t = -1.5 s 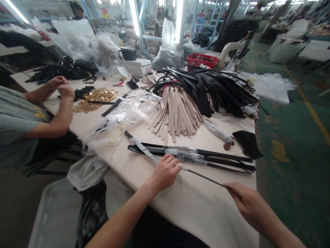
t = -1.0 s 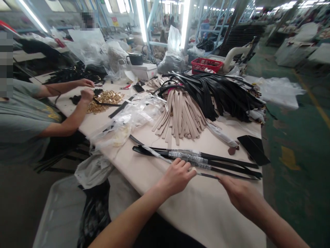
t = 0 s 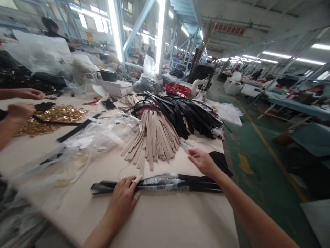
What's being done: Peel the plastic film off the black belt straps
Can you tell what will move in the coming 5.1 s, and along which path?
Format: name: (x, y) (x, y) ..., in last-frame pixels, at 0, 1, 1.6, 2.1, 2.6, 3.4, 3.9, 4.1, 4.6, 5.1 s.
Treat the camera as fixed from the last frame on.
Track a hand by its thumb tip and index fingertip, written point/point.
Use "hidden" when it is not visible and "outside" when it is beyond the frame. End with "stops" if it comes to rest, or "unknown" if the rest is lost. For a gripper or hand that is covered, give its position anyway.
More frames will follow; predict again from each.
black belt strap: hidden hidden (184, 194) (163, 201) (165, 209) (146, 229) (162, 200) (159, 189) outside outside
clear plastic sleeve: hidden hidden hidden (118, 142) (119, 165) (125, 186) (113, 180) (117, 169) (122, 185) (126, 188)
left hand: (138, 191)/(140, 178) (125, 191)/(130, 181) (120, 152)/(121, 150) (127, 142)/(124, 142) (124, 166)/(126, 166) (125, 191)/(128, 198) (111, 196)/(119, 195) (113, 196)/(118, 195) (123, 192)/(129, 195) (136, 199)/(137, 211)

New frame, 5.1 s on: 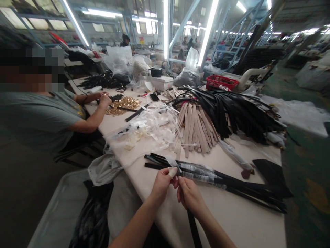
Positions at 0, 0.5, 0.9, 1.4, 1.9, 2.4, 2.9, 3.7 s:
black belt strap: (191, 219) (181, 192) (179, 195) (174, 198) (176, 193) (177, 191) (177, 191) (174, 192)
clear plastic sleeve: (171, 160) (169, 164) (172, 166) (161, 164) (162, 163) (169, 165) (171, 170) (169, 166)
left hand: (178, 170)/(177, 179) (179, 187)/(177, 198) (173, 178)/(181, 187) (169, 183)/(176, 186) (176, 193)/(182, 196) (178, 192)/(185, 198) (176, 191)/(183, 193) (173, 183)/(176, 184)
right hand: (180, 175)/(175, 187) (179, 197)/(177, 208) (178, 203)/(174, 211) (178, 210)/(175, 221) (181, 210)/(176, 222) (182, 212)/(177, 221) (180, 214)/(174, 222) (179, 215)/(177, 235)

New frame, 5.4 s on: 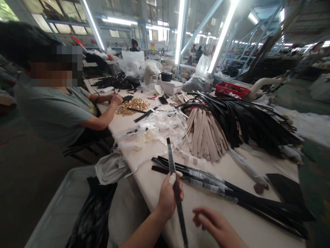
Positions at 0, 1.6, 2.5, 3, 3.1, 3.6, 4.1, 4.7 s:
black belt strap: (177, 196) (208, 180) (202, 169) (202, 169) (202, 169) hidden hidden hidden
clear plastic sleeve: (176, 187) (201, 178) (204, 172) (204, 172) (204, 172) hidden hidden hidden
black belt strap: hidden hidden hidden hidden hidden (223, 121) (222, 152) (220, 234)
clear plastic sleeve: hidden hidden (197, 150) (195, 148) (193, 149) (185, 149) (186, 153) (186, 165)
left hand: (175, 174)/(180, 175) (179, 171)/(184, 167) (204, 164)/(201, 163) (203, 154)/(202, 154) (201, 153)/(201, 154) (195, 152)/(195, 155) (193, 153)/(193, 156) (192, 167)/(191, 168)
right hand: (199, 202)/(192, 202) (265, 177)/(265, 172) (203, 165)/(203, 169) (204, 152)/(205, 155) (212, 143)/(213, 146) (228, 131)/(228, 130) unknown

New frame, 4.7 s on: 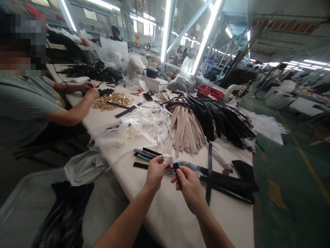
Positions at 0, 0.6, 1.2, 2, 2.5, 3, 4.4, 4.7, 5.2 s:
black belt strap: (193, 210) (186, 201) (181, 215) (177, 192) (177, 196) (177, 203) (175, 185) (171, 185) (162, 185)
clear plastic sleeve: (167, 157) (162, 154) (168, 167) (172, 160) (172, 158) (166, 159) (170, 163) (168, 167) (162, 177)
left hand: (172, 158)/(172, 160) (167, 159)/(166, 158) (172, 178)/(175, 183) (178, 183)/(183, 192) (175, 181)/(183, 188) (176, 189)/(181, 197) (174, 180)/(177, 182) (167, 170)/(174, 173) (166, 178)/(170, 181)
right hand: (177, 168)/(174, 175) (173, 181)/(170, 191) (174, 196)/(168, 207) (177, 201)/(171, 211) (178, 209)/(170, 224) (179, 216)/(170, 232) (177, 203)/(171, 215) (174, 208)/(170, 221) (176, 208)/(175, 208)

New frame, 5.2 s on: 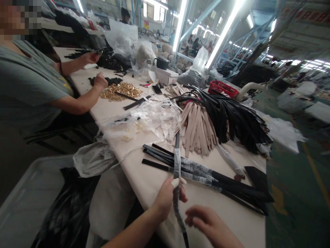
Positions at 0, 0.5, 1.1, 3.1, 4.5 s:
black belt strap: (176, 189) (184, 188) (229, 182) (215, 185) (215, 185)
clear plastic sleeve: (177, 180) (178, 216) (205, 176) (204, 181) (204, 181)
black belt strap: hidden hidden hidden (255, 185) (198, 217)
clear plastic sleeve: hidden hidden hidden (170, 135) (177, 159)
left hand: (180, 181)/(183, 184) (186, 174)/(190, 174) (172, 174)/(182, 167) (176, 143)/(177, 145) (185, 166)/(185, 169)
right hand: (191, 215)/(187, 214) (186, 153)/(187, 156) (271, 187)/(272, 192) (220, 176)/(214, 174) (188, 181)/(185, 191)

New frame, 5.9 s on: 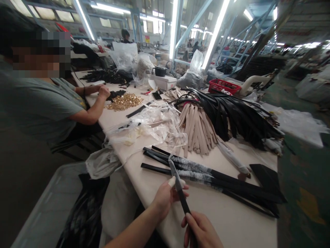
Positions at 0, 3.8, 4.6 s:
black belt strap: (184, 202) (174, 178) (186, 173)
clear plastic sleeve: (174, 167) (175, 181) hidden
left hand: (176, 178)/(183, 185) (168, 163)/(171, 164) unknown

